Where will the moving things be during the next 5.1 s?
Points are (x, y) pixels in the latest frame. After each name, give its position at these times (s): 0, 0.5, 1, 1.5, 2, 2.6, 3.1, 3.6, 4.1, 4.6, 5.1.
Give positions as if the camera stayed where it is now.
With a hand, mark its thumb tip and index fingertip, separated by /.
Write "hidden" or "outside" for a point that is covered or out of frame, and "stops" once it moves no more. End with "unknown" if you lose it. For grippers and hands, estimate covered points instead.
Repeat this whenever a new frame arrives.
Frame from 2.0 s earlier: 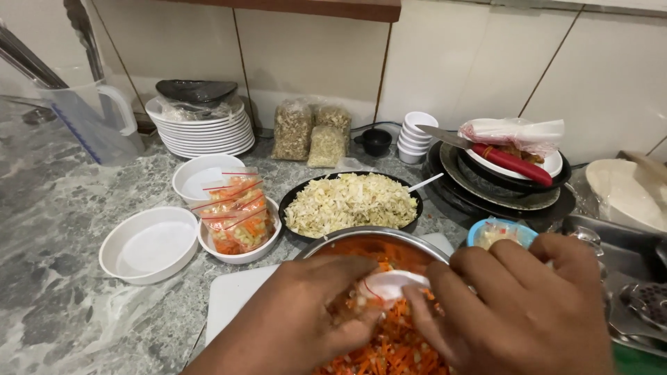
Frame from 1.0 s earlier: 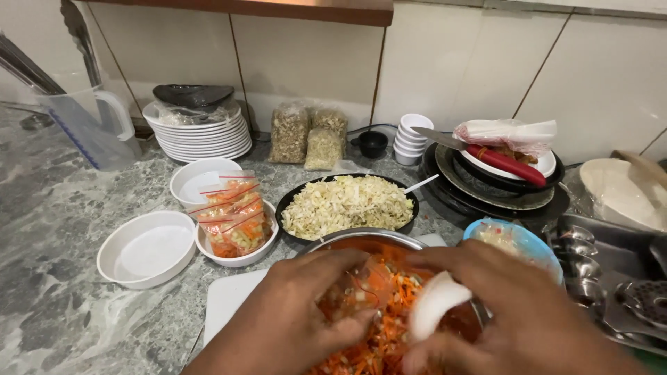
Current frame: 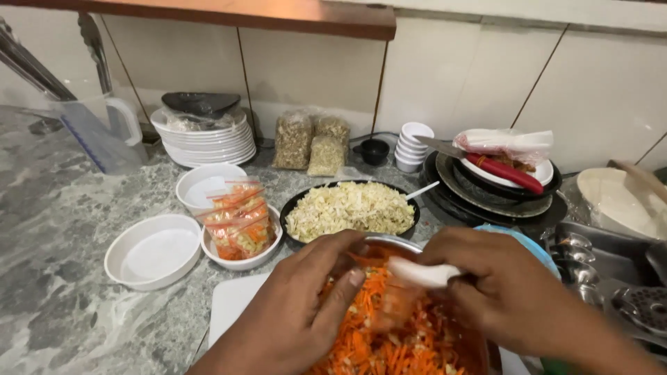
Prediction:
white plastic spoon: (422, 273) (411, 283) (382, 278) (403, 273) (398, 313) (386, 327) (392, 304) (426, 310) (399, 334) (400, 353) (427, 361)
small clear zip bag with red seal: (396, 302) (380, 311) (371, 298) (372, 294) (367, 309) (358, 318) (356, 324) (363, 300) (365, 301) (363, 309) (363, 316)
left hand: (358, 274)/(364, 236) (364, 293)/(370, 242) (348, 270)/(346, 222) (354, 269)/(353, 221) (353, 277)/(361, 227) (358, 282)/(370, 234) (361, 285)/(367, 233) (392, 333)/(373, 296) (382, 331)/(384, 302) (386, 337)/(388, 295) (395, 344)/(378, 308)
right hand: (463, 282)/(420, 268) (446, 286)/(408, 275) (428, 276)/(414, 257) (431, 285)/(427, 264) (411, 319)/(380, 288) (397, 342)/(376, 301) (383, 335)/(389, 327) (374, 316)/(390, 318) (401, 315)/(395, 315) (403, 346)/(383, 298) (390, 336)/(376, 298)

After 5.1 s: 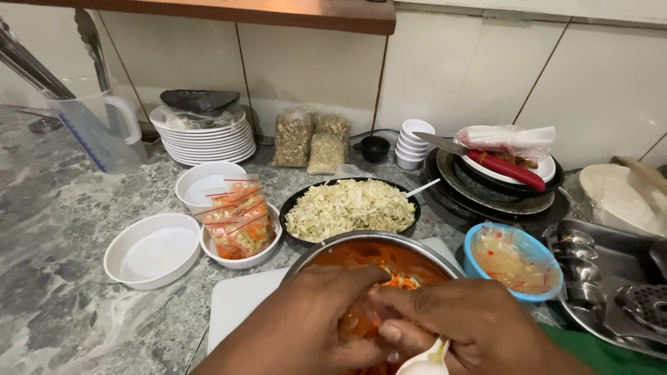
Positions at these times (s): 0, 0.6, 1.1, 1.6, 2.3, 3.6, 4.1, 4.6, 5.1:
white plastic spoon: (427, 364) (443, 367) (451, 369) (425, 307) (411, 276) (388, 350) (432, 292) (387, 297) (389, 289)
small clear zip bag with red seal: (363, 318) (366, 317) (371, 327) (343, 276) (349, 287) (352, 275) (366, 298) (363, 310) (360, 311)
left hand: (395, 347)/(377, 310) (392, 334)/(366, 330) (394, 351)/(377, 336) (366, 306)/(367, 273) (374, 317)/(388, 266) (364, 311)/(370, 251) (382, 323)/(379, 268) (380, 324)/(378, 276) (378, 319)/(379, 274)
right hand: (389, 338)/(376, 300) (398, 355)/(377, 311) (410, 363)/(378, 319) (472, 298)/(479, 305) (450, 296)/(447, 295) (415, 338)/(426, 346) (472, 281)/(466, 278) (418, 312)/(414, 282) (407, 323)/(428, 286)

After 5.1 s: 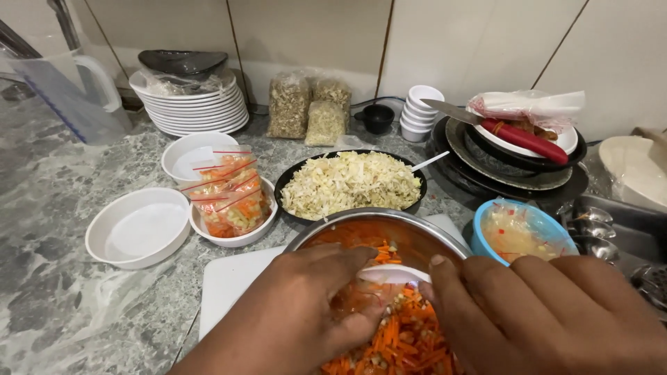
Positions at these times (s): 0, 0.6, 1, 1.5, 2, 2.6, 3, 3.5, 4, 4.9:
white plastic spoon: (394, 275) (376, 344) (411, 299) (417, 292) (416, 341) (425, 330) (417, 335) (445, 312) (406, 269) hidden
small clear zip bag with red seal: (360, 298) (342, 251) (348, 255) (352, 262) (349, 260) (347, 264) (349, 265) (360, 284) (352, 288) (354, 285)
left hand: (381, 307)/(382, 256) (361, 263)/(367, 239) (360, 274)/(371, 244) (367, 281)/(373, 252) (361, 279)/(369, 253) (364, 280)/(370, 250) (362, 282)/(371, 256) (374, 304)/(380, 243) (373, 309)/(372, 243) (353, 314)/(375, 261)
right hand: (414, 315)/(440, 273) (417, 344)/(421, 343) (458, 338)/(448, 303) (462, 305)/(477, 308) (437, 344)/(456, 345) (441, 317)/(458, 323) (431, 313)/(465, 327) (471, 288)/(477, 298) (433, 246)/(458, 259) (405, 250)/(413, 264)

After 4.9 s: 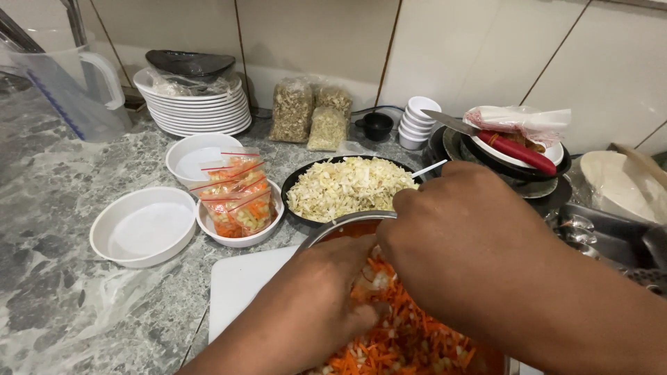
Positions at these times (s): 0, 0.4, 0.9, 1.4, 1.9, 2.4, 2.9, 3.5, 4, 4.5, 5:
white plastic spoon: hidden hidden hidden (397, 253) (395, 254) (401, 255) (391, 258) (396, 247) (431, 253) (429, 281) (456, 274)
small clear zip bag with red seal: (370, 283) (370, 286) (368, 288) (374, 287) (373, 283) (376, 288) (377, 288) (378, 280) (376, 274) (372, 266) (371, 264)
left hand: (369, 310)/(389, 261) (373, 300)/(369, 287) (363, 310)/(381, 274) (383, 325)/(382, 235) (377, 311)/(390, 241) (393, 323)/(388, 253) (385, 323)/(391, 254) (391, 318)/(398, 231) (394, 317)/(385, 226) (401, 307)/(384, 250) (407, 306)/(377, 237)
right hand: (417, 251)/(423, 265) (397, 266)/(404, 274) (407, 258)/(412, 273) (375, 264)/(456, 249) (385, 264)/(451, 248) (390, 271)/(461, 247) (433, 257)/(435, 257) (461, 292)/(421, 238) (426, 260)/(497, 260) (447, 296)/(444, 269) (484, 285)/(479, 255)

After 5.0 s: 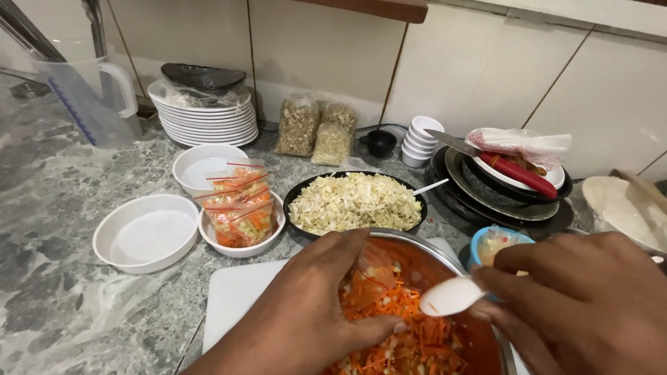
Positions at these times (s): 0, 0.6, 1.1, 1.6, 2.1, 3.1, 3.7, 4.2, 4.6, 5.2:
white plastic spoon: (452, 296) (427, 282) (432, 308) (453, 325) (440, 317) (394, 301) (387, 329) (403, 319) (401, 324) (395, 321)
small clear zip bag with red seal: (368, 281) (373, 290) (378, 296) (377, 299) (378, 291) (347, 264) (359, 270) (368, 284) (365, 278) (365, 277)
left hand: (401, 326)/(375, 255) (391, 330)/(392, 242) (387, 336)/(373, 231) (401, 344)/(397, 280) (388, 331)/(393, 283) (371, 274)/(374, 246) (385, 311)/(382, 243) (404, 319)/(401, 247) (397, 314)/(382, 242) (393, 306)/(377, 241)
right hand: (480, 308)/(475, 278) (418, 308)/(409, 274) (409, 298)/(402, 286) (409, 310)/(403, 298) (406, 303)/(408, 291) (444, 317)/(412, 281) (430, 345)/(430, 337) (427, 332)/(431, 328) (424, 320)/(426, 324) (428, 353)/(419, 336)

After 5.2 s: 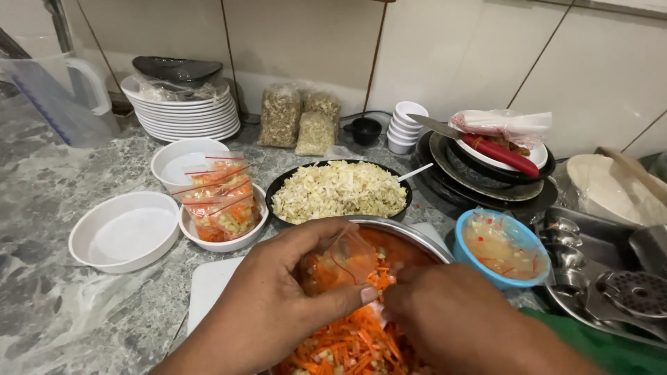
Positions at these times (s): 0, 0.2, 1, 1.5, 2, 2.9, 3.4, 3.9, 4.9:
white plastic spoon: (379, 306) (378, 309) (426, 290) (379, 307) (379, 295) (371, 304) (375, 309) (391, 290) (422, 307)
small clear zip bag with red seal: (341, 262) (340, 263) (356, 295) (361, 317) (361, 312) (356, 318) (361, 322) (366, 320) (355, 296)
left hand: (368, 289)/(353, 226) (370, 290)/(361, 227) (383, 325)/(367, 255) (365, 354)/(380, 271) (373, 328)/(374, 273) (374, 329)/(376, 291) (375, 350)/(381, 307) (373, 348)/(372, 314) (386, 337)/(376, 236)
right hand: (412, 335)/(404, 320) (405, 301)/(412, 308) (467, 286)/(467, 285) (425, 321)/(427, 310) (380, 295)/(429, 306) (409, 325)/(379, 268) (388, 313)/(421, 307) (394, 314)/(422, 276) (416, 282)/(380, 282)

